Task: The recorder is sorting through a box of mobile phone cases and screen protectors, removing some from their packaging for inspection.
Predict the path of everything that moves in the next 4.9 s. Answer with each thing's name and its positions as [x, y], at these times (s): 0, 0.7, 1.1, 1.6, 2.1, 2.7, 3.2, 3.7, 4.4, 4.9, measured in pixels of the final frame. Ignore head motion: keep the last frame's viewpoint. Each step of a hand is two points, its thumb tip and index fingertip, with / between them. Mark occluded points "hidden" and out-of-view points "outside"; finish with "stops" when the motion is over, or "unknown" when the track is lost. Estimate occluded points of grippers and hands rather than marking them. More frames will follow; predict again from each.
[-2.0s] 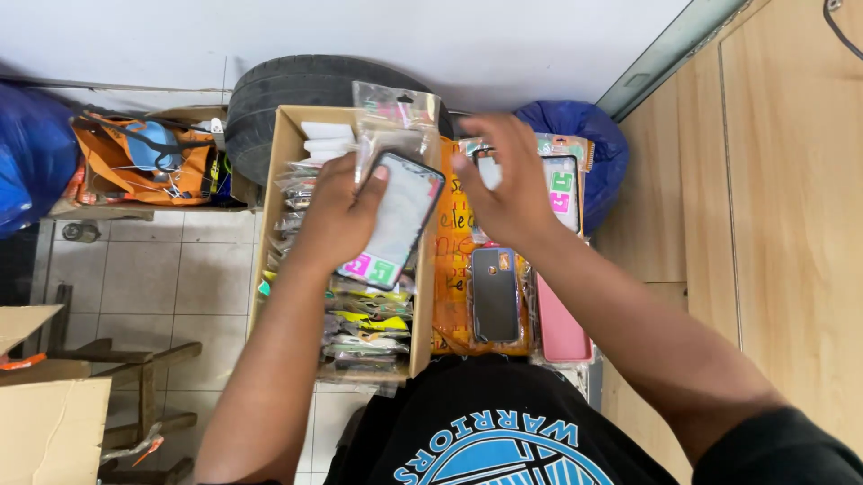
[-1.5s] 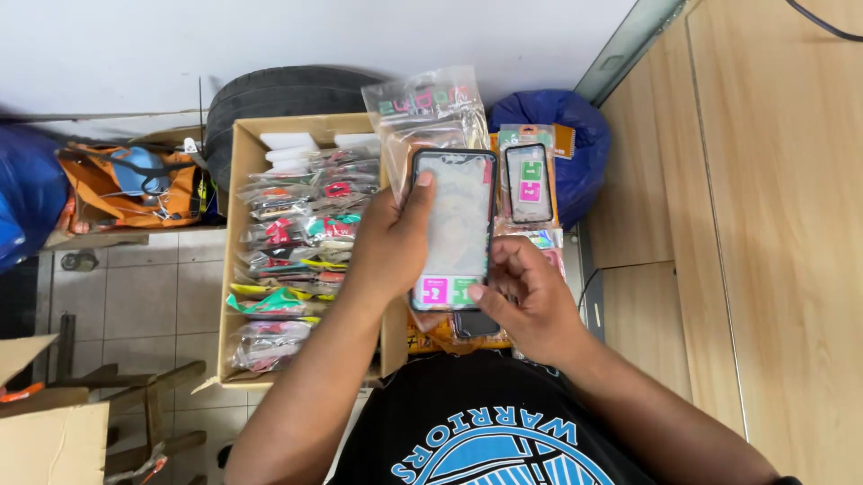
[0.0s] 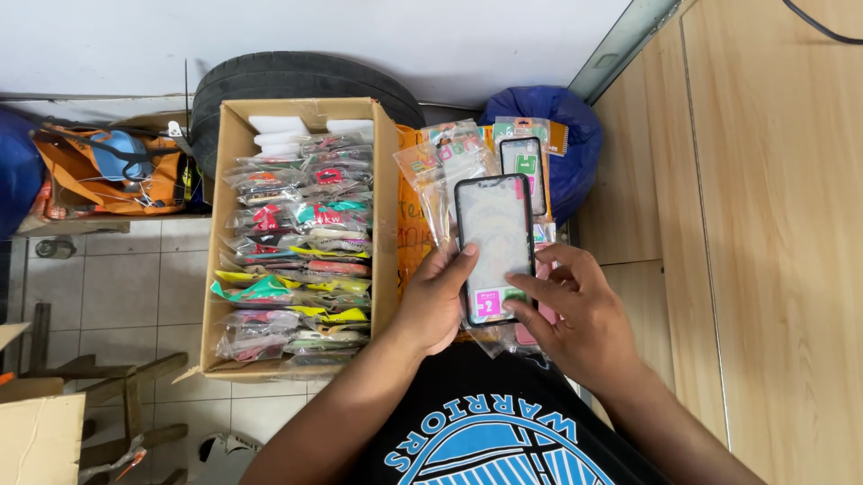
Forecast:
bagged black-rimmed phone case with pink and green wipes: [495, 249] [497, 259] [500, 260] [499, 259] [511, 258] [497, 249] [502, 245] [482, 268] [461, 290] [461, 294]
left hand: [471, 249]/[489, 227] [471, 250]/[487, 233] [476, 257]/[487, 231] [478, 256]/[486, 233] [488, 256]/[499, 235] [493, 255]/[498, 241] [498, 247]/[490, 210] [471, 270]/[460, 246] [449, 293]/[436, 277] [448, 299]/[434, 280]
right hand: [508, 310]/[510, 280] [510, 326]/[510, 278] [510, 324]/[507, 272] [507, 308]/[531, 251] [491, 316]/[521, 242] [485, 301]/[521, 225] [525, 243]/[524, 223] [499, 272]/[499, 255] [482, 302]/[488, 265] [489, 309]/[482, 272]

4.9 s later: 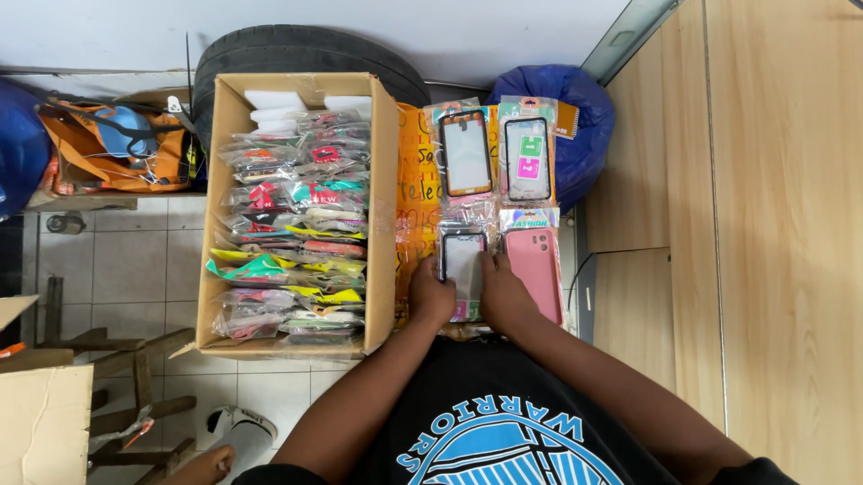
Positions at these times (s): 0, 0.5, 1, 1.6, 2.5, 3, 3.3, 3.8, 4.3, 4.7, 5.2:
bagged black-rimmed phone case with pink and green wipes: [464, 273] [463, 273] [473, 299] stops
bagged phone case with printed artwork and white insert: hidden hidden hidden hidden [381, 122] [534, 217] [551, 212] [528, 204] [476, 204] [474, 197] [483, 202]
left hand: [451, 281]/[438, 261] [455, 275]/[432, 258] [374, 144]/[355, 132] [335, 114]/[337, 112] [249, 37]/[262, 53] [435, 212]/[429, 207] [446, 216]/[451, 209] [467, 238]/[474, 224] [474, 220]/[488, 207] [477, 221]/[489, 208] [483, 225]/[493, 208]
right hand: [493, 292]/[486, 254] [481, 300]/[482, 265] [483, 304]/[486, 279] [487, 303]/[489, 283] [488, 273]/[491, 246] [591, 226]/[593, 211] [611, 220]/[618, 201] [583, 244]/[578, 223] [530, 288]/[533, 245] [528, 276]/[537, 263] [512, 283]/[515, 269]

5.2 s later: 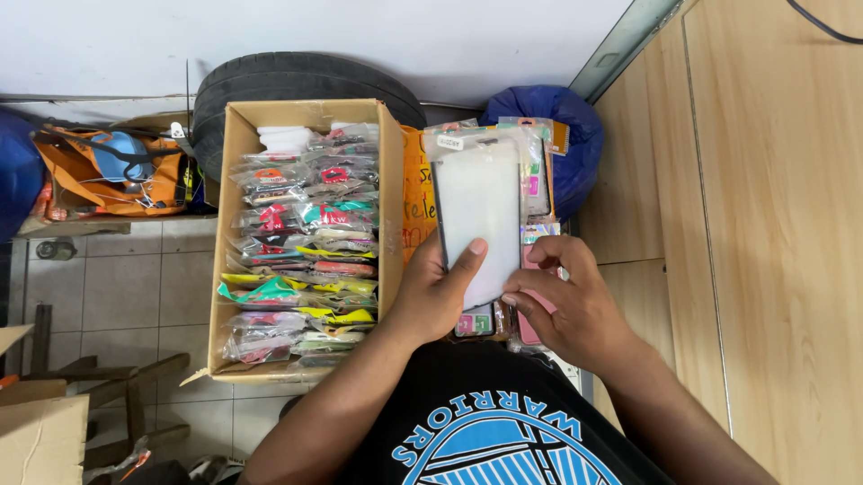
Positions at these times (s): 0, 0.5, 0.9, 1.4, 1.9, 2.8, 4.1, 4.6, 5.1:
bagged phone case with printed artwork and white insert: [479, 222] [471, 227] [461, 230] [457, 224] [453, 206] [449, 214] [485, 255] [496, 256] [487, 256]
left hand: [479, 245]/[488, 228] [488, 259]/[487, 234] [478, 252]/[475, 229] [461, 230]/[466, 219] [471, 221]/[468, 204] [472, 233]/[469, 216] [402, 222]/[420, 214] [416, 229]/[421, 221] [405, 212]/[410, 227]
right hand: [509, 300]/[511, 286] [512, 291]/[512, 281] [517, 305]/[506, 294] [499, 316]/[488, 303] [492, 301]/[491, 291] [515, 273]/[528, 266] [545, 276]/[555, 265] [568, 259]/[564, 250] [554, 258]/[556, 255]

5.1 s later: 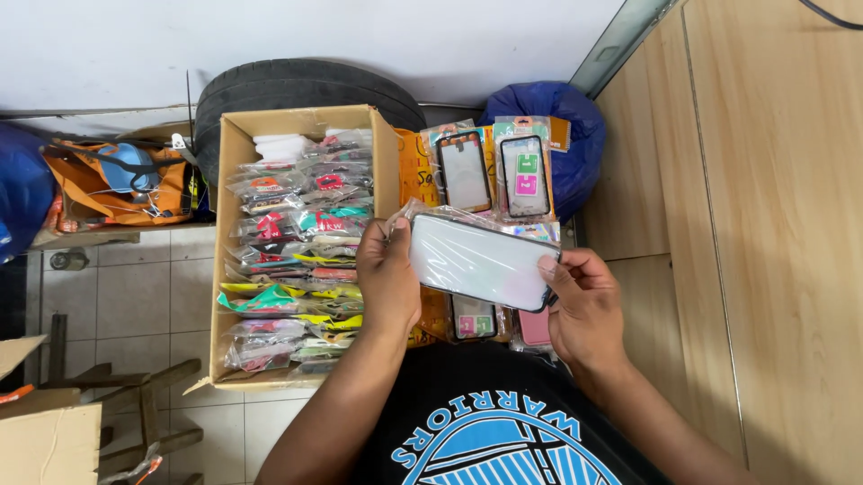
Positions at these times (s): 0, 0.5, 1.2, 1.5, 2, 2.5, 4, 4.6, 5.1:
bagged phone case with printed artwork and white insert: [483, 261] [489, 267] [484, 268] [485, 270] [495, 274] [487, 269] [471, 251] [454, 249] [444, 244]
left hand: [401, 220]/[406, 234] [403, 230]/[409, 247] [400, 221]/[407, 236] [403, 224]/[410, 237] [417, 234]/[413, 244] [407, 222]/[412, 220] [419, 233]/[426, 213] [455, 239]/[450, 216] [438, 230]/[432, 206]
right hand: [550, 262]/[552, 259] [548, 269]/[550, 247] [557, 261]/[552, 250] [558, 261]/[551, 254] [569, 260]/[562, 255] [559, 273]/[561, 258] [545, 275]/[553, 248] [533, 279]/[540, 274] [519, 301]/[525, 266]

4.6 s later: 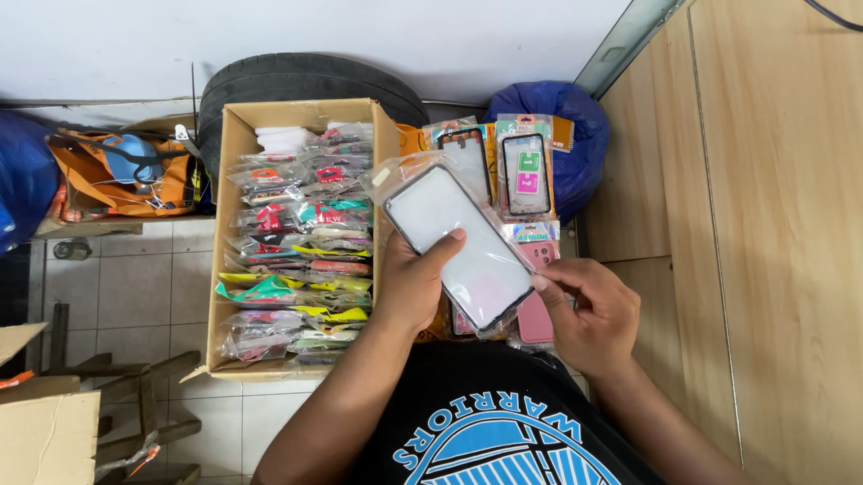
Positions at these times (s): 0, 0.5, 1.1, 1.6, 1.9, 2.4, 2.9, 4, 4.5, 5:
bagged phone case with printed artwork and white insert: [458, 245] [449, 239] [461, 244] [461, 240] [463, 233] [469, 249] [474, 246] [480, 254] stops
left hand: [460, 235]/[456, 212] [443, 225]/[438, 201] [452, 231]/[450, 208] [443, 231]/[446, 204] [441, 227]/[447, 197] [401, 196]/[416, 185] [399, 190]/[408, 183] [409, 189]/[413, 181] [407, 193]/[413, 186] [416, 188]/[422, 193]
right hand: [538, 277]/[545, 272] [523, 299]/[530, 264] [518, 289]/[518, 269] [528, 297]/[546, 284] [522, 308]/[512, 302] [525, 306]/[519, 314] [532, 299]/[517, 292] [529, 291]/[524, 265] [541, 286]/[538, 251] [535, 292]/[534, 256]

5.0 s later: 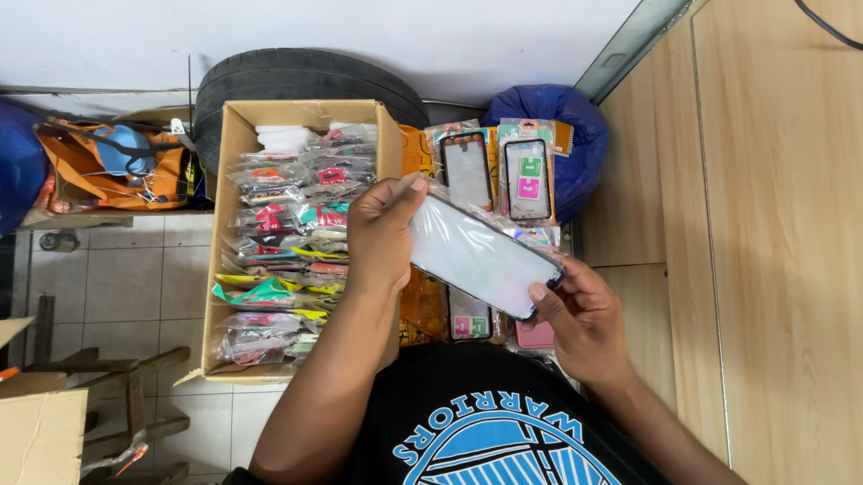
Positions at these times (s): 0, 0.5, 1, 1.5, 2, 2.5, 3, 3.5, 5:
bagged phone case with printed artwork and white insert: [483, 255] [503, 238] [502, 240] [507, 242] [482, 259] [478, 271] [478, 286] [478, 287] [495, 291]
left hand: [420, 184]/[425, 189] [431, 194]/[440, 191] [426, 184]/[431, 194] [429, 189]/[437, 195] [442, 201]/[440, 181] [428, 199]/[463, 166] [441, 237]/[476, 180] [432, 247]/[470, 182] [457, 273]/[485, 196]
right hand: [536, 291]/[536, 255] [555, 282]/[559, 256] [554, 288]/[562, 259] [549, 291]/[565, 248] [515, 325]/[525, 302] [522, 313]/[528, 297] [516, 308]/[530, 294] [535, 303]/[549, 289] [524, 312]/[549, 280]

